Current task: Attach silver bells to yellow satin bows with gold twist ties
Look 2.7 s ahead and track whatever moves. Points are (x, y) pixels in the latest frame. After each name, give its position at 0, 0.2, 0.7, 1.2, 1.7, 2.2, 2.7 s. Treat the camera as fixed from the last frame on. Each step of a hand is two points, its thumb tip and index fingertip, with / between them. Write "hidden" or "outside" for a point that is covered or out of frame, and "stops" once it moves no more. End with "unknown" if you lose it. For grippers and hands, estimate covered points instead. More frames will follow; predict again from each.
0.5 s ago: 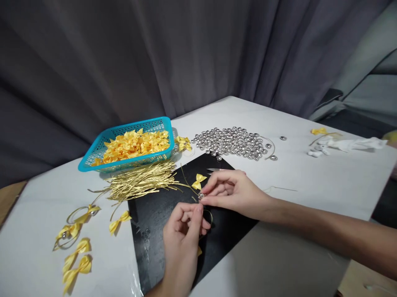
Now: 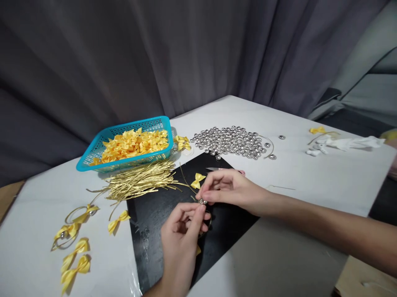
yellow satin bow: (198, 250) (198, 250) (198, 250) (198, 250) (191, 244) (178, 242) (181, 229)
small silver bell: (203, 201) (203, 203) (195, 211) (190, 218) (184, 225) (178, 233) (188, 226)
needle with gold thread: (208, 218) (210, 219) (209, 219) (206, 226) (208, 197) (206, 174) (209, 189)
left hand: (204, 206)/(203, 209) (206, 208)/(205, 208) (207, 207)/(204, 199) (205, 210)/(213, 209) (205, 224)/(210, 226) (189, 230)/(191, 226) (189, 235)/(185, 216)
right hand: (200, 200)/(202, 196) (203, 202)/(200, 198) (201, 194)/(202, 201) (201, 207)/(201, 207) (214, 152)/(214, 162) (222, 112)/(218, 119) (231, 128)/(232, 133)

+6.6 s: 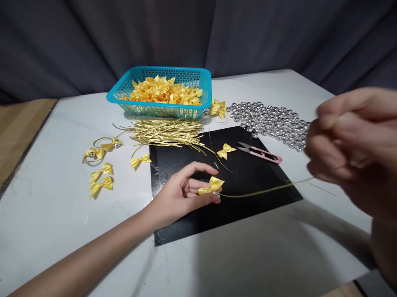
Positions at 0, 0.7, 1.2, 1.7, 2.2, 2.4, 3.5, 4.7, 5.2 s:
small silver bell: (216, 195) (214, 189) (219, 184) (227, 181) (227, 183) (227, 184) hidden (214, 193) (214, 194)
needle with gold thread: (267, 190) (275, 177) (244, 182) (271, 171) (272, 174) (272, 174) (298, 182) (239, 192) (231, 195)
left hand: (219, 195)/(214, 176) (216, 188)/(216, 174) (217, 187)/(212, 167) (214, 185)/(218, 171) (217, 185)/(219, 173) (218, 187)/(219, 175) (212, 183)/(218, 177) (212, 185)/(216, 170) (211, 185)/(213, 169)

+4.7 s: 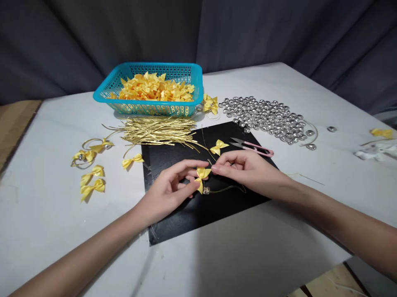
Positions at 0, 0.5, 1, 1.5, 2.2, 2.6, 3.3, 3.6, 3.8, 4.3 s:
yellow satin bow: (202, 177) (202, 178) (185, 169) (186, 167) (189, 171) (189, 171) (196, 176) (189, 172) (192, 173) (193, 177)
small silver bell: (207, 190) (206, 191) (220, 179) (217, 177) (217, 175) (217, 172) (212, 170) stops
needle with gold thread: (231, 187) (223, 190) (240, 177) (239, 174) (235, 172) (245, 174) (232, 173) (228, 173) (221, 171) (223, 174)
left hand: (204, 181)/(208, 166) (203, 182)/(206, 166) (184, 172)/(189, 156) (186, 171)/(191, 154) (187, 177)/(195, 158) (188, 178)/(196, 159) (197, 181)/(206, 176) (192, 175)/(198, 170) (193, 176)/(199, 173) (193, 178)/(202, 175)
right hand: (207, 175)/(215, 177) (209, 178)/(215, 181) (294, 159)/(277, 150) (291, 158)/(271, 151) (265, 175)/(254, 178) (311, 179)/(286, 168) (205, 177)/(201, 169) (220, 174)/(221, 166) (232, 173)/(228, 178) (220, 176)/(215, 165)

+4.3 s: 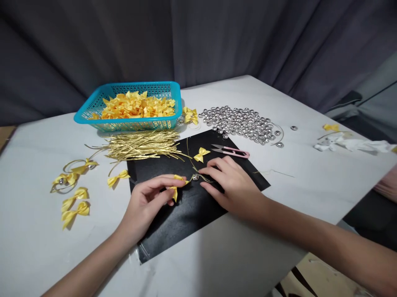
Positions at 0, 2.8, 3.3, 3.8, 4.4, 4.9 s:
yellow satin bow: (177, 186) (184, 193) stops
needle with gold thread: (205, 179) (246, 188) (197, 197) hidden hidden hidden
left hand: (177, 187)/(184, 183) (181, 201)/(192, 186) (183, 201)/(191, 189) (185, 201)/(190, 187) (186, 198)/(190, 187) (186, 202)/(190, 187)

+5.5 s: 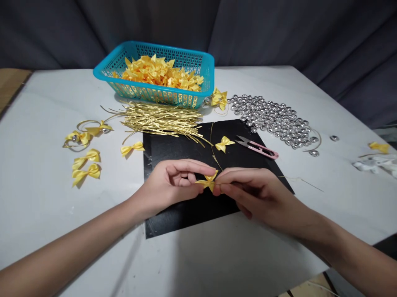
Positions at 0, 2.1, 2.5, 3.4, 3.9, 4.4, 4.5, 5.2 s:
yellow satin bow: (208, 181) (209, 187) stops
left hand: (206, 188)/(214, 175) (207, 193)/(215, 179) stops
right hand: (218, 185)/(216, 196) (234, 191)/(226, 198) (232, 185)/(222, 192) (231, 186)/(222, 194) (233, 185)/(223, 193) (234, 185)/(221, 191) (234, 186)/(221, 192) (232, 187)/(218, 190)

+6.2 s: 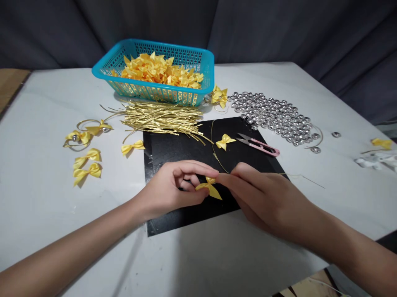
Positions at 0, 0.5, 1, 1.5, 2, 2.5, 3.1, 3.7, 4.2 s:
yellow satin bow: (210, 187) (209, 187) (209, 187) (208, 188) (209, 181) (214, 175) (216, 176) (221, 181) (208, 169)
needle with gold thread: hidden hidden hidden (222, 179) hidden hidden hidden hidden (225, 189)
left hand: (208, 193)/(218, 179) (208, 192)/(218, 180) (208, 192)/(218, 180) (208, 194)/(219, 183) (209, 191)/(219, 158) (213, 190)/(210, 180) (204, 186)/(210, 186) (208, 196)/(225, 191) (206, 171)/(202, 172)
right hand: (232, 185)/(222, 191) (232, 185)/(220, 189) (232, 186)/(217, 189) (228, 195)/(220, 200) (226, 193)/(217, 194) (226, 190)/(218, 181) (225, 193)/(219, 187) (225, 194)/(221, 189) (221, 198)/(217, 193)

